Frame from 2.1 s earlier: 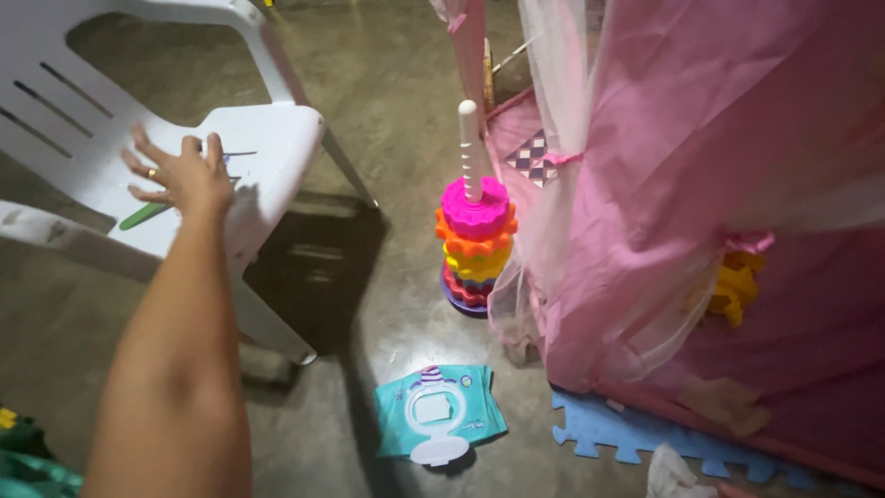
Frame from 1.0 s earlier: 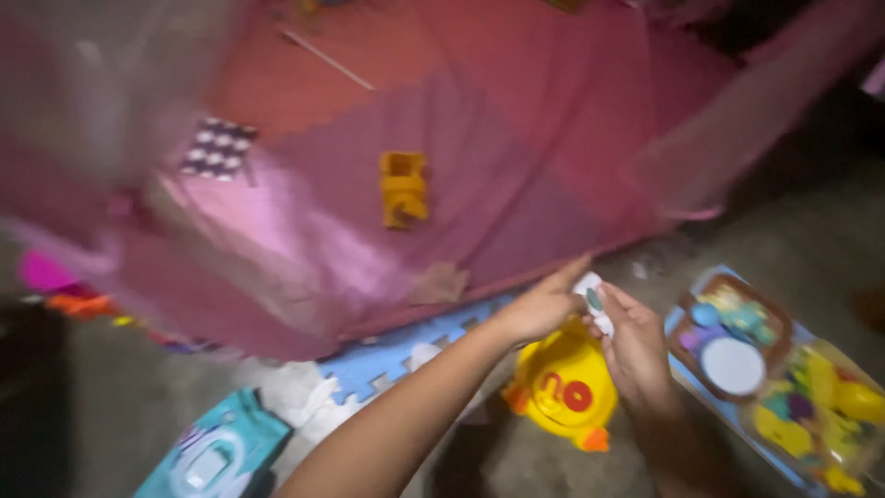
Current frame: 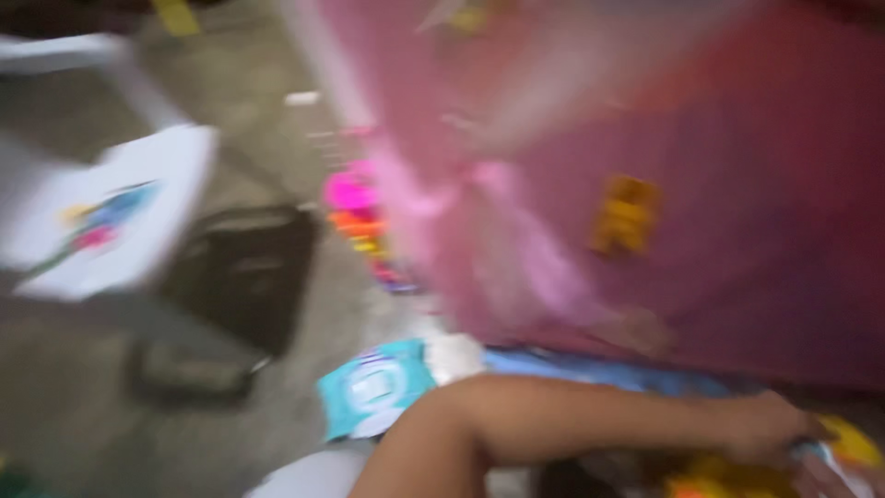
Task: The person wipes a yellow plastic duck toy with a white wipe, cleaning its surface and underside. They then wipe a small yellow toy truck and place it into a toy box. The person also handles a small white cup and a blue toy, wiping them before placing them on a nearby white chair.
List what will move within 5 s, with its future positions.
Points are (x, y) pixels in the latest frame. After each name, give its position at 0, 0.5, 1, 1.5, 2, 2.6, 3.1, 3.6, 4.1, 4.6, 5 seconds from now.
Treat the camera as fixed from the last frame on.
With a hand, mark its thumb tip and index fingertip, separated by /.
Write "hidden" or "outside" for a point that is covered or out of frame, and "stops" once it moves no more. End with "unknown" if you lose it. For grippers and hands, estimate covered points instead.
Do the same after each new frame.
white wet wipe: (835, 468) (503, 353) (494, 336) (482, 313) (789, 326) outside (870, 371) outside outside (865, 349) (838, 350)
small teal and white toy: (810, 451) (258, 249) (141, 206) (19, 162) hidden hidden hidden hidden hidden hidden hidden
blue triangle toy: (135, 198) (135, 198) (115, 169) (329, 243) (769, 277) outside outside outside outside outside outside
left hand: (787, 464)/(819, 437) (288, 262)/(294, 256) (107, 183)/(90, 156) (303, 257)/(306, 213) (766, 304)/(774, 264) (874, 397)/(877, 346) (843, 379)/(858, 332) (839, 373)/(845, 330) outside (880, 429)/(866, 392) (788, 370)/(780, 355)
right hand: (754, 373)/(722, 375) (521, 316)/(523, 333) (479, 279)/(480, 292) (493, 263)/(474, 269) (803, 340)/(788, 275) outside (881, 379)/outside outside outside/(884, 354) outside/(883, 325) (854, 361)/(839, 328)

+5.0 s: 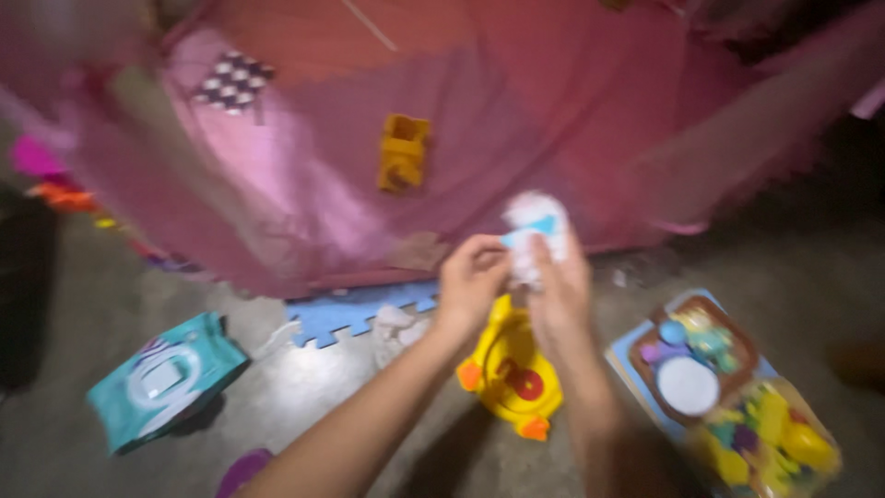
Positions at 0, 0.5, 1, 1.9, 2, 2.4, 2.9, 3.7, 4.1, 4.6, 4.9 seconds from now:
white wet wipe: (536, 232) (598, 292) (747, 453) (618, 343) (573, 335) (574, 326) (587, 309) (590, 290) (564, 295) (676, 391) (738, 450)
blue triangle toy: (535, 228) (598, 289) (663, 363) (761, 477) stops
red disc toy: (527, 383) (527, 383) (527, 383) (552, 348) (564, 332) (565, 322) (565, 307) (565, 297) (550, 275) (675, 385) (693, 405)
left hand: (515, 257)/(511, 248) (495, 274)/(495, 307) (489, 285)/(484, 306) (550, 372)/(546, 338) (570, 358)/(573, 315) (566, 343)/(570, 301) (556, 322)/(557, 292) (566, 311)/(554, 266) (537, 289)/(549, 282) (536, 320)/(533, 317) (512, 349)/(517, 340)
right hand: (543, 237)/(537, 217) (609, 277)/(588, 295) (761, 432)/(741, 445) (632, 344)/(615, 323) (582, 328)/(566, 310) (573, 317)/(569, 318) (595, 304)/(580, 288) (593, 288)/(581, 262) (569, 292)/(573, 268) (700, 379)/(674, 378) (768, 453)/(740, 432)

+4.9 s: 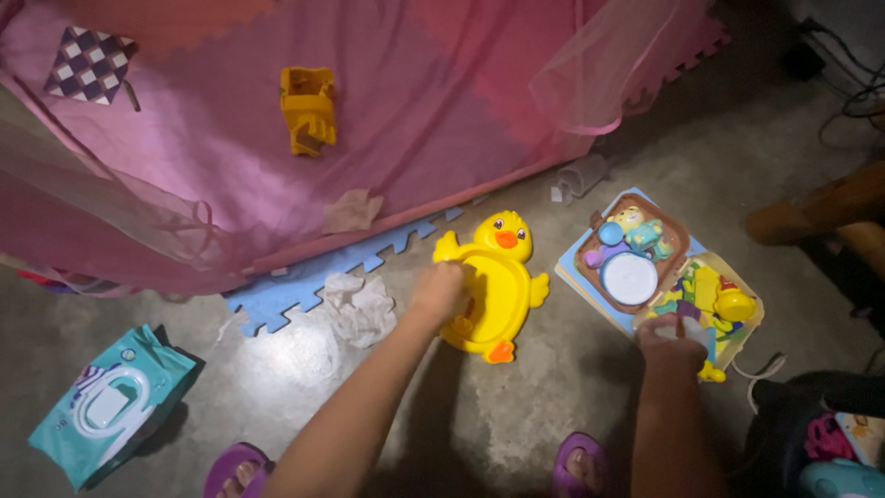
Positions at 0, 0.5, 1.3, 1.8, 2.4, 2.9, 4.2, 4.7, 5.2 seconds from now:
white wet wipe: (680, 329) (571, 263) (548, 241) (536, 224) (533, 217) (665, 288) (532, 250) (522, 245) (523, 241)
red disc toy: (636, 301) (671, 329) stops
red hook-shaped toy piece: (469, 306) (485, 289) (493, 241) (497, 236) (503, 229) hidden (687, 354) stops
small yellow toy figure: (469, 331) (469, 331) (469, 331) (469, 331) (469, 331) hidden (509, 258) (509, 237) (505, 245)
left hand: (463, 290)/(467, 280) (476, 289)/(475, 288) (485, 243)/(486, 241) (519, 239)/(513, 241) (505, 237)/(504, 248) (485, 271)/(479, 274) (520, 267)/(520, 244) (501, 250)/(506, 225) (503, 263)/(503, 236)
right hand: (704, 325)/(680, 313) (592, 264)/(573, 252) (550, 232)/(528, 232) (540, 221)/(515, 230) (525, 223)/(500, 212) (656, 278)/(647, 274) (528, 247)/(514, 241) (525, 238)/(505, 231) (521, 241)/(512, 229)

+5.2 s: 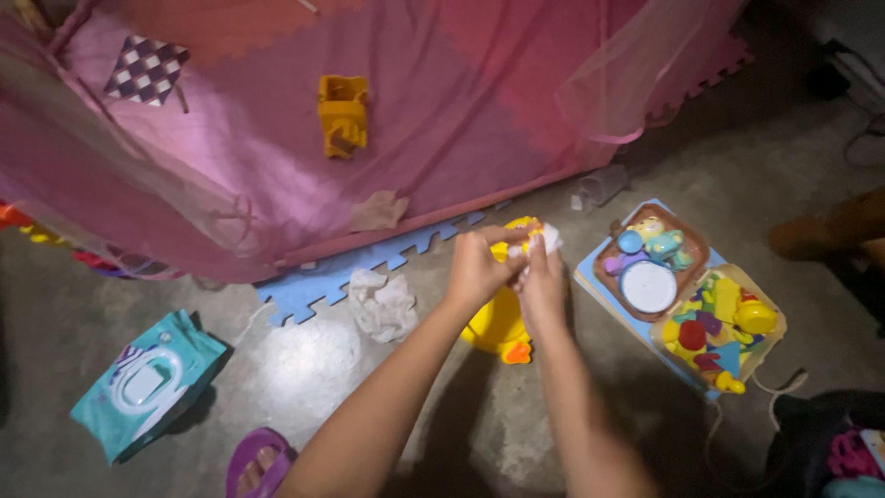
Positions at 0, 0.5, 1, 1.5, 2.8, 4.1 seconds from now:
yellow duck-shaped tray: (501, 307) (501, 307) (492, 276) (457, 264) (463, 274) (485, 272)
white wet wipe: (543, 241) (701, 321) (536, 273) (512, 242) (493, 335) (511, 327)
left hand: (524, 258)/(525, 233) (471, 271)/(471, 258) (459, 297)/(450, 276) (438, 314)/(428, 278) (449, 332)/(443, 299) (453, 331)/(448, 300)
right hand: (542, 240)/(534, 229) (728, 314)/(714, 309) (549, 273)/(546, 260) (518, 243)/(527, 233) (497, 332)/(490, 323) (511, 337)/(493, 335)

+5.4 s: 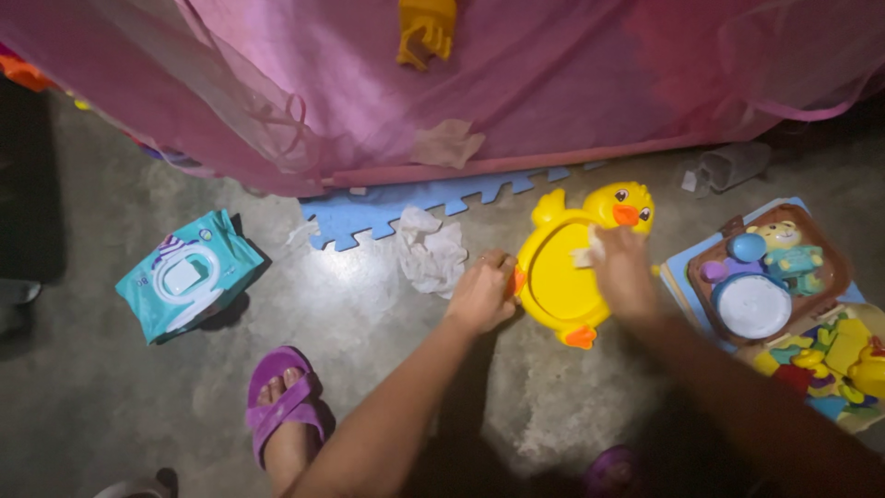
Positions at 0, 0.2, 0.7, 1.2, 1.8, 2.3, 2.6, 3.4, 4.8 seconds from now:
yellow duck-shaped tray: (578, 266) (587, 254) (590, 210) (610, 153) (629, 118) (619, 138) (655, 191) (639, 177) (546, 90)
white wet wipe: (589, 250) (562, 244) (559, 233) (633, 123) (571, 217) (537, 208) (815, 42) outside (502, 224)
left hand: (510, 297)/(515, 268) (519, 288)/(515, 249) (543, 206)/(542, 214) (506, 148)/(512, 175) (499, 124)/(529, 153) (472, 126)/(535, 143) (572, 174)/(570, 161) (529, 220)/(550, 176) (460, 173)/(469, 140)
right hand: (589, 259)/(591, 238) (567, 267)/(572, 231) (557, 236)/(554, 216) (661, 185)/(639, 149) (610, 201)/(598, 180) (580, 222)/(544, 185) (838, 59)/outside (854, 21)/outside (523, 236)/(506, 222)

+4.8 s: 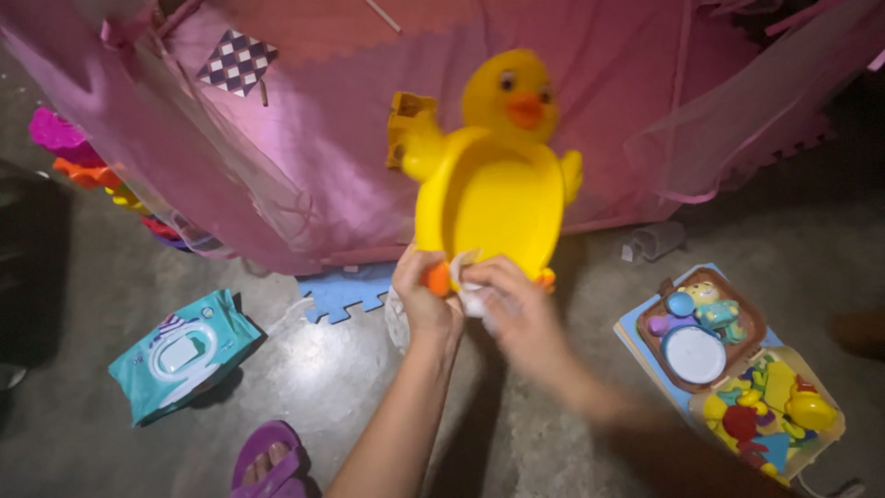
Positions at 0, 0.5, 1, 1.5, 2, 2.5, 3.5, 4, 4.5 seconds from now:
yellow duck-shaped tray: (495, 191) (524, 225) (541, 274) (534, 274) (485, 254) (568, 271) (499, 252) (526, 248) (532, 242)
white wet wipe: (472, 286) (564, 159) (608, 193) (546, 186) (543, 244) (540, 248) (533, 256) (549, 225) (469, 262)
left hand: (437, 249)/(443, 226) (442, 223)/(445, 214) (467, 243)/(496, 238) (458, 241)/(486, 237) (416, 230)/(456, 238) (483, 260)/(503, 254) (441, 216)/(457, 212) (473, 235)/(494, 235) (433, 220)/(472, 228)
right hand: (488, 295)/(474, 285) (571, 217)/(561, 184) (599, 212)/(601, 190) (545, 253)/(535, 202) (572, 275)/(556, 245) (647, 208)/(620, 217) (543, 285)/(527, 266) (555, 227)/(543, 220) (481, 302)/(466, 278)

